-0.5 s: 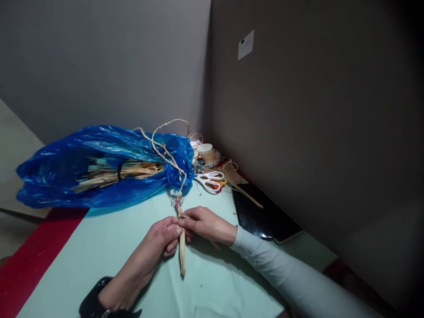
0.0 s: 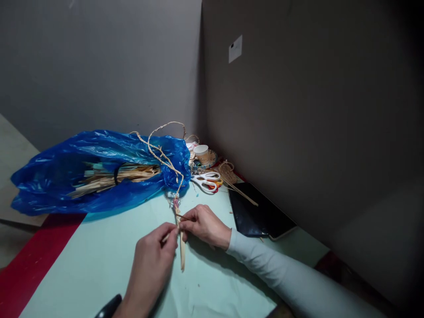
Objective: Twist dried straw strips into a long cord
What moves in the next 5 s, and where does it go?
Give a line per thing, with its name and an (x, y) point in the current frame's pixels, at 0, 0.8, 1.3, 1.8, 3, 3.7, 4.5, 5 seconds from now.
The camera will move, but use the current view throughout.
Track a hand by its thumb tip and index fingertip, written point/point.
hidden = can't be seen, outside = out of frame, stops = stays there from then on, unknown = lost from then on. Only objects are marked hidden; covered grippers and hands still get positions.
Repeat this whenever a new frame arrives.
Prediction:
left hand: (179, 228)/(181, 237) (189, 220)/(186, 225) unknown
right hand: (181, 225)/(183, 235) (180, 224)/(182, 238) (188, 246)/(180, 241) (187, 228)/(188, 225) (189, 220)/(193, 219) (187, 230)/(186, 223) (192, 231)/(190, 236) (182, 237)/(180, 237)

